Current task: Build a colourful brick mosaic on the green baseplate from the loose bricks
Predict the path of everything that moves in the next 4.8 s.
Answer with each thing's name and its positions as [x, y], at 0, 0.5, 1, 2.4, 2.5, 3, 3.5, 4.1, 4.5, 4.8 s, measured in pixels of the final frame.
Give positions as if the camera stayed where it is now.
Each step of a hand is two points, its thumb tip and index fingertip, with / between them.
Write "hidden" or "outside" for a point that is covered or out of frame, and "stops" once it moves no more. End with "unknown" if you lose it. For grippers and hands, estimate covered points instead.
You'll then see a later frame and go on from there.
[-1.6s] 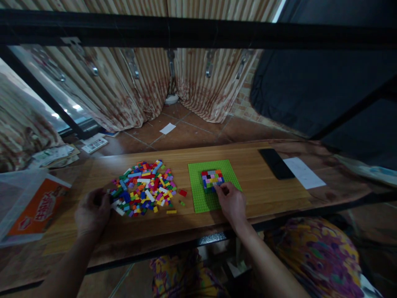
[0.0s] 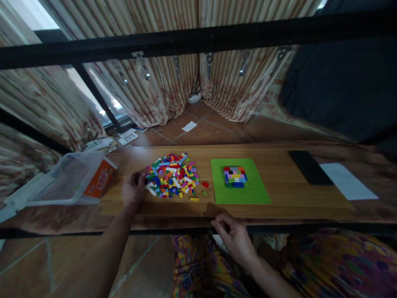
small pink brick: hidden hidden hidden hidden hidden hidden hidden [197, 167] [237, 188] [250, 184]
right hand: [214, 222]/[216, 228] [210, 200]/[206, 200] [195, 201]/[192, 204] [196, 176]/[192, 176] [196, 172]/[192, 172] [191, 169]/[188, 169] [196, 166]/[189, 166] [197, 167]/[195, 167] [236, 191]/[234, 190] [249, 183]/[248, 183]

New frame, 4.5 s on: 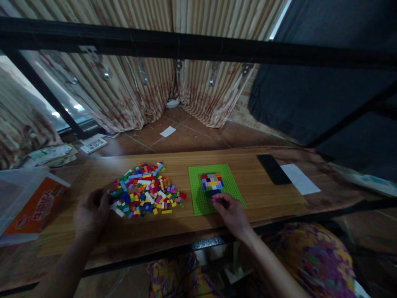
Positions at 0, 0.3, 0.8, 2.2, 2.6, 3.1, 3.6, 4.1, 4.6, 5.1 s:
small pink brick: [215, 197] [227, 191] [224, 188] [223, 187] [223, 188] [224, 192] stops
right hand: [214, 201]/[212, 200] [227, 191]/[226, 190] [225, 189]/[223, 188] [223, 187]/[223, 187] [222, 187]/[223, 189] [220, 198]/[220, 200] [178, 224]/[174, 228] [170, 216]/[166, 218] [171, 207]/[167, 211] [163, 198]/[162, 199]

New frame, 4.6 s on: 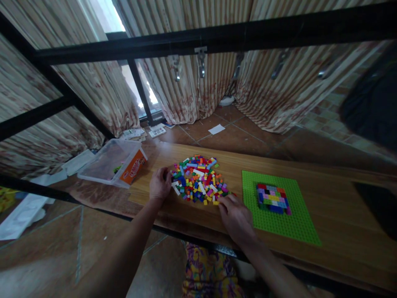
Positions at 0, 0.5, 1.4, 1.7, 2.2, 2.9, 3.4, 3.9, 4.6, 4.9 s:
small dark blue brick: hidden hidden hidden hidden [194, 186] [258, 216] [269, 205] [229, 199] hidden hidden
right hand: [222, 202]/[216, 204] [215, 191]/[213, 191] [206, 190]/[205, 190] [205, 188]/[203, 188] [193, 188]/[192, 184] [255, 219]/[252, 209] [272, 209]/[268, 202] [232, 202]/[227, 199] [212, 194]/[208, 195] [215, 195]/[211, 195]

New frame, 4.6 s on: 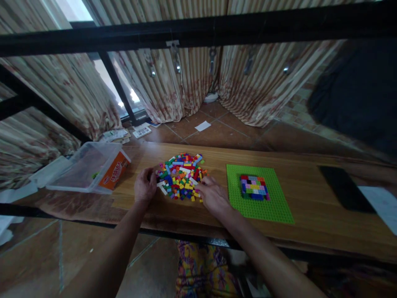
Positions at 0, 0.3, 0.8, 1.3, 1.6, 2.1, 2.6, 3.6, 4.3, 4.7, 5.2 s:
small pink brick: hidden [202, 193] [251, 206] [247, 194] [245, 193] hidden hidden [246, 194] stops
left hand: [154, 174]/[153, 171] [154, 174]/[153, 170] [155, 174]/[153, 170] [155, 174]/[153, 170] [155, 174]/[153, 170] [154, 174]/[153, 170] [154, 174]/[154, 171] [154, 173]/[152, 170] [147, 173]/[148, 169] [144, 177]/[141, 173] [209, 230]/[204, 216]
right hand: [198, 191]/[195, 192] [201, 191]/[198, 192] [247, 210]/[246, 201] [248, 197]/[245, 190] [246, 196]/[242, 189] [247, 198]/[243, 187] [236, 202]/[246, 185] [255, 212]/[281, 196] [253, 208]/[271, 194] [252, 209]/[263, 188] [255, 211]/[263, 190]

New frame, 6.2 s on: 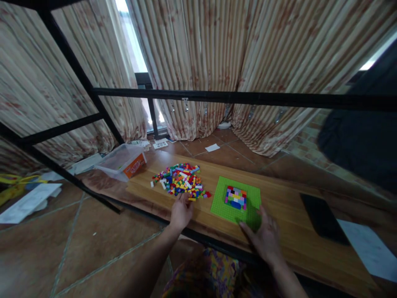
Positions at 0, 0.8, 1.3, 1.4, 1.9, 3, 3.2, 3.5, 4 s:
small green brick: hidden hidden hidden hidden hidden hidden hidden [222, 198] [230, 199]
left hand: [190, 202]/[191, 196] [192, 200]/[192, 199] [193, 202]/[194, 201] [192, 202]/[194, 200] [186, 202]/[190, 199] [201, 197]/[204, 197] [204, 196]/[206, 197] [221, 199]/[223, 199] [231, 205]/[235, 203]
right hand: [245, 220]/[261, 206] [252, 203]/[251, 199] stops

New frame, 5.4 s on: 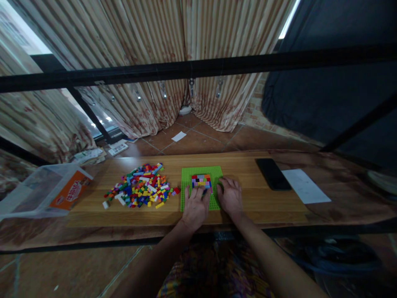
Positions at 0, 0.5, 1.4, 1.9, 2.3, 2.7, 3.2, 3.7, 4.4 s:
left hand: [208, 200]/[213, 191] [207, 201]/[212, 191] [170, 196]/[175, 188] [173, 193]/[175, 189] [201, 196]/[204, 190] [206, 194]/[208, 188] stops

